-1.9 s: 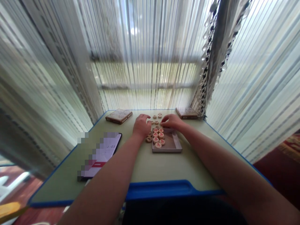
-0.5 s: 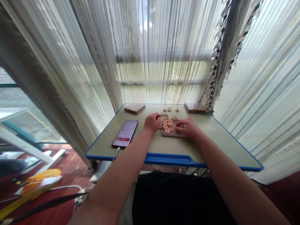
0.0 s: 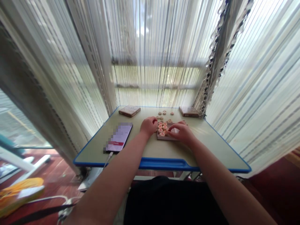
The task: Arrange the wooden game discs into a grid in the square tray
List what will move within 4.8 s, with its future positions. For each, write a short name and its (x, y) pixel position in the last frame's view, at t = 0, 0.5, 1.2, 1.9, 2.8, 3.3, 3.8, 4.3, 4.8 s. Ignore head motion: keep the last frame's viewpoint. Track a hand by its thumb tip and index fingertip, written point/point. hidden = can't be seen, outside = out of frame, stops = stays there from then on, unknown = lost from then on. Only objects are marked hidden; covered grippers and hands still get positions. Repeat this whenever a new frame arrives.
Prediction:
round wooden disc with red character: (172, 113) (172, 113) (172, 113) (172, 113) (171, 113) (171, 117) (170, 121) (173, 130) (171, 133)
left hand: (155, 122)/(157, 122) (155, 122)/(157, 123) (156, 123)/(158, 124) (155, 123)/(157, 124) (146, 114)/(149, 119) (150, 115)/(152, 121) (156, 118)/(155, 120) stops
right hand: (168, 132)/(169, 131) (166, 134)/(166, 133) (166, 133)/(167, 133) (168, 131)/(168, 130) (171, 113)/(169, 113) (170, 116)/(170, 115) (173, 127)/(169, 118) (173, 131)/(173, 131) (173, 134)/(172, 133)

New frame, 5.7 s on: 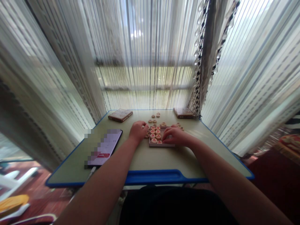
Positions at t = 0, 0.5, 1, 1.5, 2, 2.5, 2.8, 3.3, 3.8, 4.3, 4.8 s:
round wooden disc with red character: hidden hidden hidden (142, 129) (144, 128) (158, 127) (160, 129) (161, 129) (161, 140) stops
left hand: (147, 124)/(147, 126) (147, 124)/(147, 126) (139, 126)/(140, 126) (144, 131)/(142, 132) (146, 127)/(142, 128) (161, 130)/(159, 125) (162, 131)/(162, 129) (160, 128)/(160, 129) (154, 126)/(155, 124) (154, 126)/(154, 126) (153, 126)/(153, 127)
right hand: (163, 142)/(163, 142) (163, 142)/(163, 141) (164, 140)/(165, 139) (167, 133)/(165, 125) (166, 130)/(164, 127) (162, 130)/(161, 129) (162, 129)/(161, 128) (162, 132)/(162, 128) (164, 143)/(162, 140) stops

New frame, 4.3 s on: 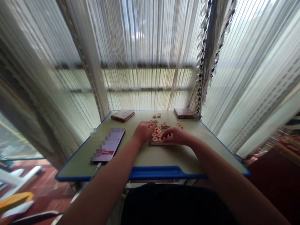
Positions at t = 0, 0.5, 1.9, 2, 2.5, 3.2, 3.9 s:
left hand: (155, 126)/(155, 125) (154, 125)/(155, 126) (155, 125)/(154, 128) (155, 125)/(154, 128) (153, 125)/(153, 125) (153, 125)/(153, 127) (148, 127)/(151, 125)
right hand: (164, 141)/(162, 139) (164, 140)/(161, 139) (162, 135)/(160, 135) (163, 134)/(160, 133) (166, 132)/(164, 130) (165, 135)/(164, 134) (171, 130)/(168, 128)

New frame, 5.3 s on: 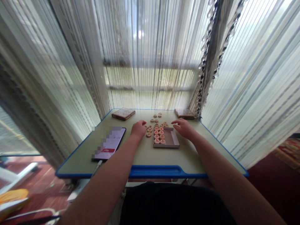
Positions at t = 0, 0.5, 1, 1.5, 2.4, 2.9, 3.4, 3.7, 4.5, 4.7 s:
left hand: (143, 127)/(146, 123) (149, 128)/(150, 122) (148, 130)/(149, 123) (147, 130)/(151, 125) (143, 128)/(147, 125) (143, 127)/(146, 124) (144, 127)/(147, 125) (143, 127)/(147, 123) (145, 123)/(147, 121) (144, 125)/(148, 124)
right hand: (174, 126)/(172, 124) (179, 125)/(179, 122) (177, 126)/(177, 124) (178, 126)/(175, 124) (175, 126)/(173, 124) (175, 128)/(175, 126) (176, 128)/(174, 124) (174, 126)/(172, 125) (181, 128)/(177, 122) (181, 128)/(177, 123)

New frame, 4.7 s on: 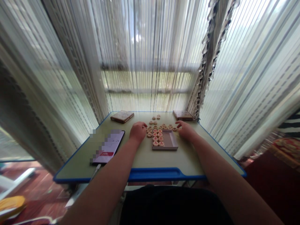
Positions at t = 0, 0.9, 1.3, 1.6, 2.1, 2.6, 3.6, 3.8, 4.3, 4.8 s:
left hand: (143, 127)/(147, 127) (144, 129)/(148, 130) (148, 129)/(153, 127) (150, 130)/(154, 127) (150, 130)/(154, 129) (150, 131)/(154, 130) (148, 129)/(152, 128) (145, 127)/(149, 127) (143, 126)/(146, 126) (142, 127)/(145, 124)
right hand: (180, 130)/(175, 125) (175, 129)/(175, 127) (169, 133)/(168, 130) (168, 137)/(167, 134) (169, 136)/(167, 134) (169, 134)/(169, 133) (170, 134)/(168, 133) (170, 134)/(168, 133) (170, 133)/(169, 132) (171, 133)/(169, 128)

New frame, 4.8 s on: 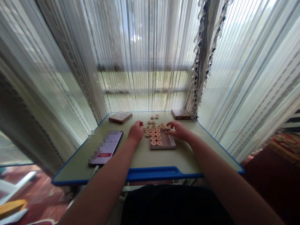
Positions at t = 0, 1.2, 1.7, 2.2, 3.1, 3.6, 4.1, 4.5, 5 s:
round wooden disc with dark character: (142, 128) (145, 126) (159, 127) (166, 124) (168, 134) stops
left hand: (140, 127)/(143, 124) (146, 127)/(147, 126) (160, 131)/(160, 124) (159, 130)/(158, 123) (144, 125)/(146, 125) (144, 124)/(146, 125) (145, 125)/(147, 125) (146, 126)/(148, 126) (147, 126)/(149, 125)
right hand: (169, 132)/(167, 127) (169, 131)/(167, 128) (162, 129)/(161, 130) (169, 124)/(168, 124) (167, 138)/(166, 136) (168, 139)/(167, 137) (169, 137)/(168, 135) (169, 137)/(168, 135) (168, 128)/(167, 126)

